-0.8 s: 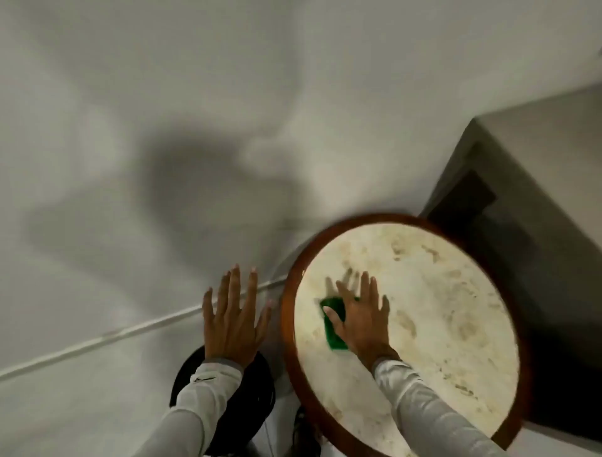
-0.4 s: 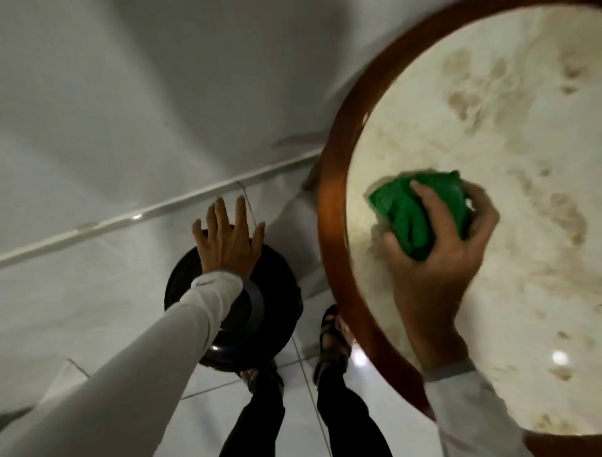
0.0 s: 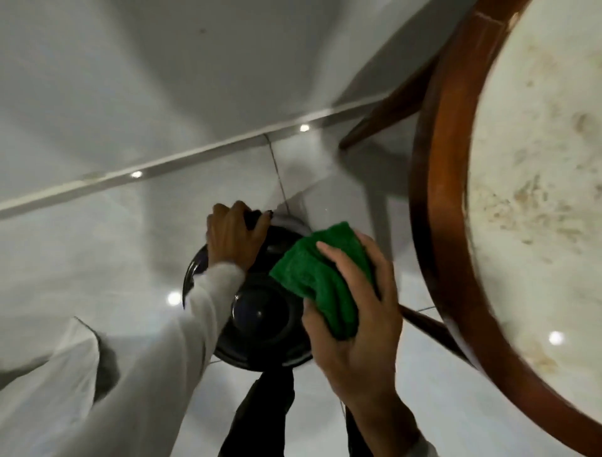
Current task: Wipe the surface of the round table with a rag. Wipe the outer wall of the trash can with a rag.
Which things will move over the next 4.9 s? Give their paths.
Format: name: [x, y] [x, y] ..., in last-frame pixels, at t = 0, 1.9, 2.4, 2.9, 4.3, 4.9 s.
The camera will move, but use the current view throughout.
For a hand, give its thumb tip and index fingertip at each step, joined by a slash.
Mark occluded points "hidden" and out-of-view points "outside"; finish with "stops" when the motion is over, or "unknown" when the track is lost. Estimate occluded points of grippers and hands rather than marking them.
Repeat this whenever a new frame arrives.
green rag: [325, 275] [228, 320] [258, 300] [251, 309] [298, 301] [252, 320]
black pedal trash can: [259, 297] [230, 313] [230, 314] [230, 314] [226, 370] [223, 378]
left hand: [264, 214]/[246, 219] [151, 330]/[149, 298] unknown
right hand: [305, 303]/[316, 244] [223, 339]/[210, 318] [254, 311]/[244, 289] [250, 337]/[237, 314] [295, 300]/[296, 283] [248, 329]/[245, 309]

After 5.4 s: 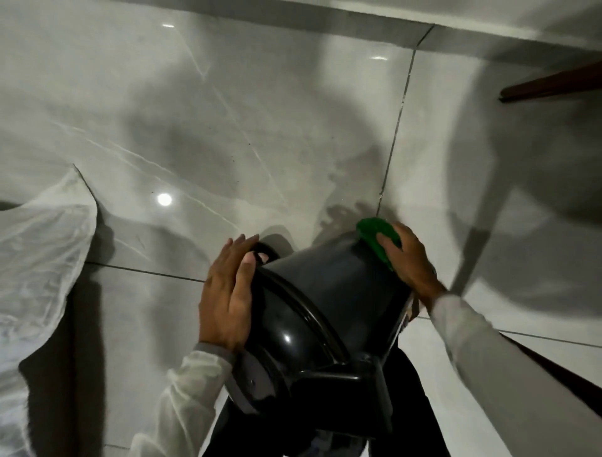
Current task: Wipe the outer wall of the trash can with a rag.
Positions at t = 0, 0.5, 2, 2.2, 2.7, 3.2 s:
green rag: [378, 237] [354, 245] [384, 260] [388, 254] [430, 211] outside
black pedal trash can: [318, 332] [326, 339] [349, 327] [354, 325] [391, 311] [385, 196]
left hand: [248, 256]/[260, 237] [282, 278]/[281, 259] [279, 283]/[281, 246] [279, 271]/[283, 265] [344, 209]/[317, 234] [372, 12]/[337, 34]
right hand: [375, 237]/[377, 226] [355, 248]/[348, 230] [382, 274]/[374, 242] [387, 264]/[377, 239] [433, 209]/[423, 199] outside

